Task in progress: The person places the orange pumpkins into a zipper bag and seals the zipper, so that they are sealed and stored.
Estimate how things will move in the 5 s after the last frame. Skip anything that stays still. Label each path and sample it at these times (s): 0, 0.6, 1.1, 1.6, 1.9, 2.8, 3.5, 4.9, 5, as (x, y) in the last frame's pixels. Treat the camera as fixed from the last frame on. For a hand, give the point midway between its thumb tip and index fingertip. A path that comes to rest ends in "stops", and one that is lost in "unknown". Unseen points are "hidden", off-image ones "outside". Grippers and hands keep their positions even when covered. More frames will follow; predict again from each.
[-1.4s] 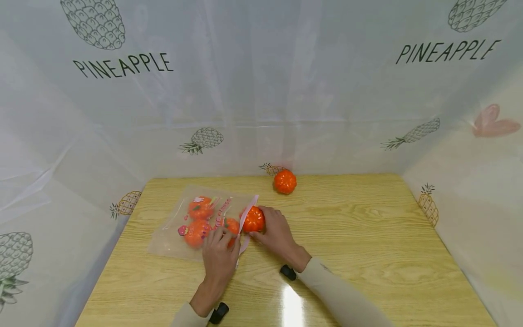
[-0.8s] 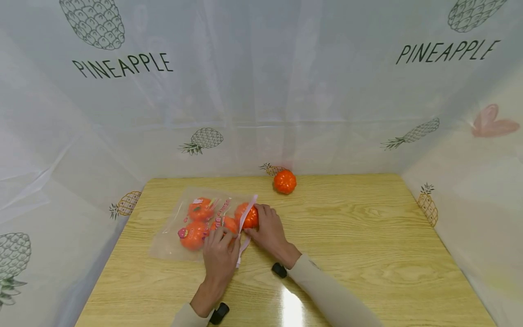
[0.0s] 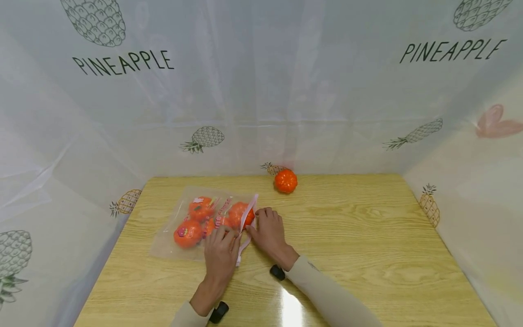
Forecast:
small orange pumpkin: (241, 215) (233, 210) stops
small orange pumpkin: (285, 181) (285, 181) (285, 181) (285, 181) (285, 181) (285, 182) (282, 191) (241, 233) (241, 232)
right hand: (252, 223) (247, 230) (247, 230) (283, 200) (294, 188) (289, 183) (285, 193) (243, 237) (245, 237)

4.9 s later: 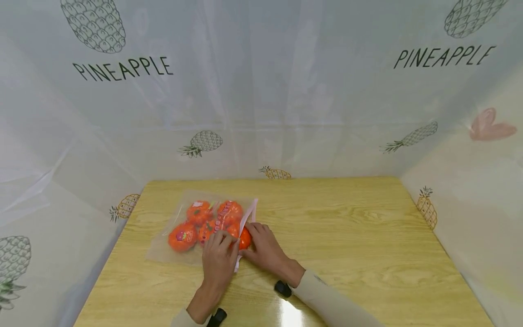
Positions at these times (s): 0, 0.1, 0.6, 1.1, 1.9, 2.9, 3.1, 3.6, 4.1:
small orange pumpkin: (239, 236) (240, 236) (233, 236) (230, 236) stops
left hand: (238, 246) (238, 246) (239, 245) (240, 246) (239, 251) (239, 270) stops
right hand: (241, 241) (244, 240) (242, 243) (243, 243) (251, 246) (262, 248) (262, 248) (257, 251) (243, 268)

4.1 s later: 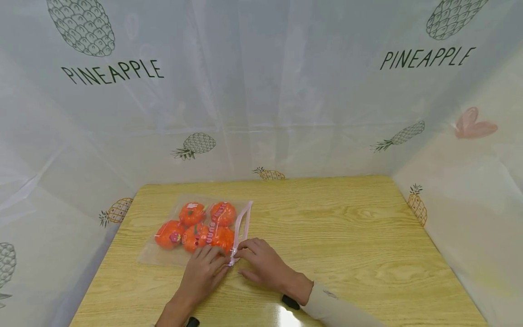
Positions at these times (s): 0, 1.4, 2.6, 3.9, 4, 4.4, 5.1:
right hand: (237, 268) (230, 266) (231, 262) (235, 250) (234, 249) (235, 245) (232, 245)

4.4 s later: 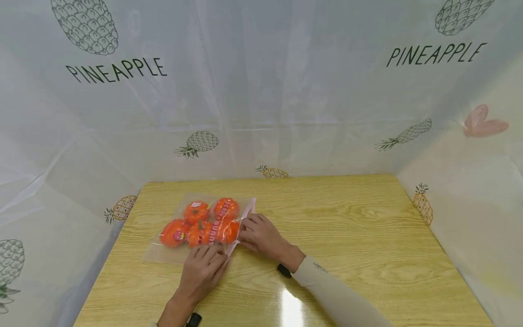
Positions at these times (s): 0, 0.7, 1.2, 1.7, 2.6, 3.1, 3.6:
small orange pumpkin: (228, 231) (228, 229) (230, 225) (232, 221) stops
right hand: (238, 244) (235, 243) (241, 234) (246, 222) (252, 210) (254, 206) (258, 198)

